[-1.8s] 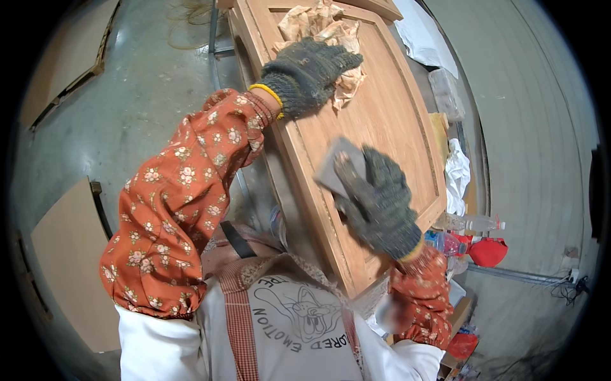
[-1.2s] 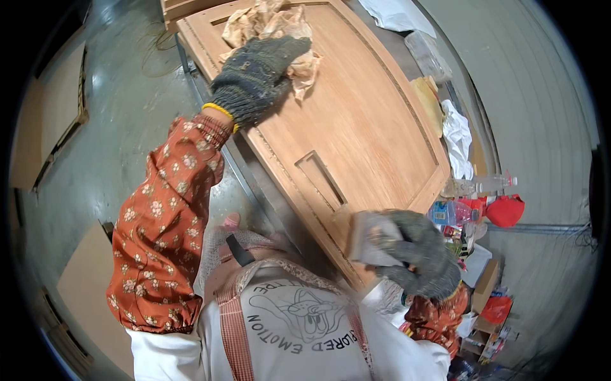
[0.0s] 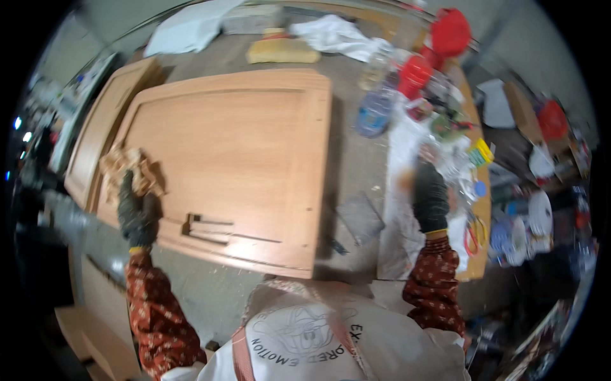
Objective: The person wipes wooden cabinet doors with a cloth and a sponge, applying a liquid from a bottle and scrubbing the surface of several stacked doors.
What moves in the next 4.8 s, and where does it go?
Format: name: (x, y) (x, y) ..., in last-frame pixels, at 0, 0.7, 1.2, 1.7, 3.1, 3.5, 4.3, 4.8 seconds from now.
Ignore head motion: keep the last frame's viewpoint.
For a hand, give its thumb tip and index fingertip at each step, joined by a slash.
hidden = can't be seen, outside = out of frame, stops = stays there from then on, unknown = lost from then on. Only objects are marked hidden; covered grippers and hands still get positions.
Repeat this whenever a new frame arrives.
crumpled stained beige cloth: (131, 171) (121, 174) (118, 180) stops
small yellow sponge block: (405, 179) (417, 177) (222, 215) (228, 226) (190, 220) (191, 223) (190, 223) (188, 231)
left hand: (145, 195)/(131, 170) (152, 186)/(131, 167) (150, 185)/(130, 170) (152, 180)/(130, 167) stops
right hand: (415, 179)/(418, 173) (412, 177)/(415, 164) (235, 219)/(209, 205) (246, 219)/(208, 226) (201, 215)/(174, 213) (206, 219)/(177, 216) (201, 229)/(178, 210) (209, 226)/(184, 236)

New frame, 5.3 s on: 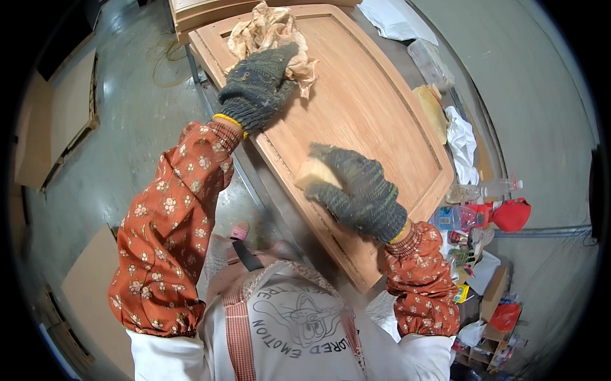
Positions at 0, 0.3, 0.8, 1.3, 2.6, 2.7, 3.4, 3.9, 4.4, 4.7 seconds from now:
crumpled stained beige cloth: (270, 40) (270, 38) (281, 40) (282, 37) (277, 37) (281, 36) (275, 37) (281, 41) (342, 131) (312, 111)
small yellow sponge block: (316, 174) (350, 204) (337, 215) (356, 195) hidden hidden hidden (369, 134) (402, 136) (398, 131)
left hand: (294, 80)/(289, 47) (289, 80)/(287, 45) (291, 82)/(293, 46) (286, 79)/(288, 44) (280, 79)/(282, 45) (284, 80)/(286, 46) (289, 83)/(288, 48) (281, 83)/(294, 51) (329, 196)/(348, 173) (297, 170)/(325, 156)
right hand: (311, 190)/(316, 151) (349, 220)/(342, 182) (351, 220)/(335, 196) (360, 207)/(350, 179) (356, 202)/(345, 199) (353, 207)/(340, 205) (352, 210)/(337, 202) (363, 153)/(380, 116) (392, 145)/(422, 127) (389, 142)/(424, 125)

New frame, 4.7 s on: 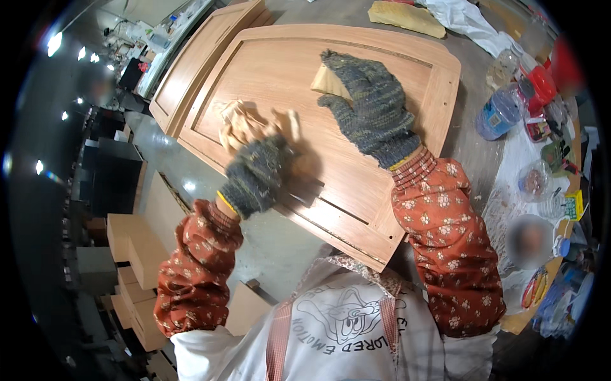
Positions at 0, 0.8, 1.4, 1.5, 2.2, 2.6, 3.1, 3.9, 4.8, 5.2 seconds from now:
crumpled stained beige cloth: (258, 133) (262, 142) (260, 159) (235, 142) (226, 114) (225, 115) (216, 130) stops
gray sanding pad: hidden hidden hidden hidden hidden hidden (487, 180) (429, 183) (289, 169) (290, 188)
small yellow sponge block: (328, 81) (325, 84) (335, 79) (333, 81) (321, 113) stops
wooden cabinet door with handle slot: (317, 122) (317, 122) (317, 122) (317, 122) (317, 122) (317, 122) (318, 125) (328, 132) (325, 106) (319, 112)
left hand: (285, 179)/(300, 153) (230, 148)/(225, 120) (261, 183)/(269, 155) (229, 150)/(226, 123) (241, 133)/(223, 109) (231, 135)/(207, 114) (261, 187)/(224, 184) (311, 213)/(296, 196) (335, 219)/(315, 201) (311, 227)/(308, 197)
right hand: (322, 101)/(324, 57) (321, 102)/(320, 56) (327, 96)/(330, 53) (326, 99)/(326, 57) (388, 116)/(405, 69) (446, 231)/(461, 204) (466, 202)/(497, 169) (408, 217)/(433, 173) (319, 189)/(274, 167) (323, 209)/(274, 188)

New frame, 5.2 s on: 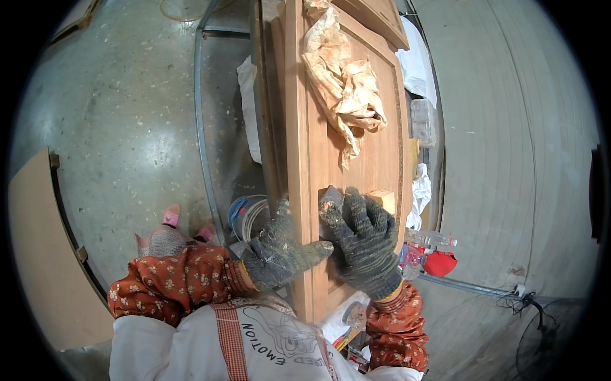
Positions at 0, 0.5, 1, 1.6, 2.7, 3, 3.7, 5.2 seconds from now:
gray sanding pad: (331, 208) (329, 212) (334, 208) (367, 208) (343, 204) (360, 210) (356, 253) (354, 195)
wooden cabinet door with handle slot: (355, 162) (354, 159) (356, 155) (352, 159) (355, 162) (350, 161) (379, 192) (361, 165)
left hand: (326, 251)/(316, 215) (320, 249)/(311, 215) (319, 249)/(324, 215) (318, 248)/(322, 226) (313, 240)/(310, 201) (310, 241)/(305, 197) (316, 231)/(360, 213) (319, 140)/(338, 113)
right hand: (335, 242)/(333, 200) (339, 227)/(328, 205) (353, 226)/(337, 198) (400, 200)/(366, 193) (349, 214)/(354, 192) (380, 206)/(357, 189) (328, 256)/(342, 223) (335, 205)/(359, 202)

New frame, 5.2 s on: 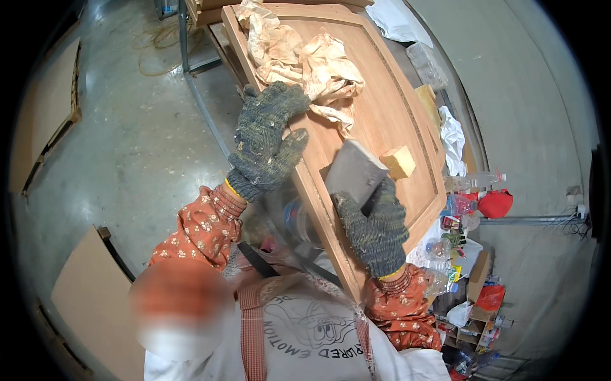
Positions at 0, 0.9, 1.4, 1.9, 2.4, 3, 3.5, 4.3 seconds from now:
crumpled stained beige cloth: (305, 67) (305, 67) (305, 67) (325, 90) (297, 32) (286, 56) stops
gray sanding pad: (355, 174) (350, 168) (436, 205) (428, 243) (441, 242) stops
small yellow sponge block: (398, 163) (398, 163) (398, 163) (398, 163) (411, 175) (344, 169) (355, 186) (337, 166)
wooden cabinet door with handle slot: (358, 138) (360, 141) (362, 151) (366, 143) stops
left hand: (301, 133)/(305, 98) (295, 132)/(299, 102) (296, 136)/(300, 106) (345, 165)/(351, 141) (324, 8)/outside (307, 92)/(302, 74) (314, 96)/(304, 74) (317, 93)/(309, 74)
right hand: (343, 190)/(373, 177) (335, 191)/(364, 174) (418, 217)/(447, 210) (421, 256)/(446, 257) (412, 179)/(427, 159) (344, 179)/(350, 144) (354, 196)/(354, 155) (345, 173)/(331, 145)

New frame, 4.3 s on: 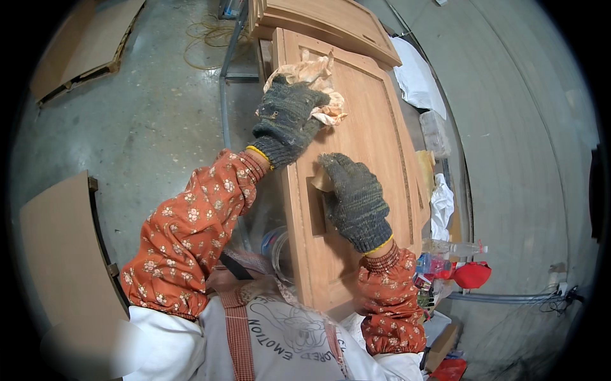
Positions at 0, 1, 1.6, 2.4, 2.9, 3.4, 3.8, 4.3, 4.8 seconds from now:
crumpled stained beige cloth: (310, 86) (310, 84) (311, 85) (312, 82) (307, 78) (306, 89) (341, 258) (322, 213) (279, 81)
small yellow sponge block: (323, 179) hidden (383, 201) (365, 231) (360, 267) (392, 246) stops
wooden cabinet door with handle slot: (355, 157) (355, 157) (353, 170) (355, 174) stops
left hand: (325, 117)/(323, 100) (323, 119)/(325, 100) (323, 115)/(324, 99) (323, 114)/(321, 95) (313, 107)/(316, 91) (309, 113)/(315, 98) (305, 321)/(338, 299) (308, 262)/(328, 240) (282, 111)/(283, 92)
right hand: (328, 192)/(323, 161) (339, 189)/(343, 155) (373, 209)/(397, 180) (361, 236)/(364, 209) (351, 270)/(353, 243) (375, 252)/(400, 225) (390, 255)/(408, 236) (390, 256)/(405, 237) (386, 254)/(402, 235)

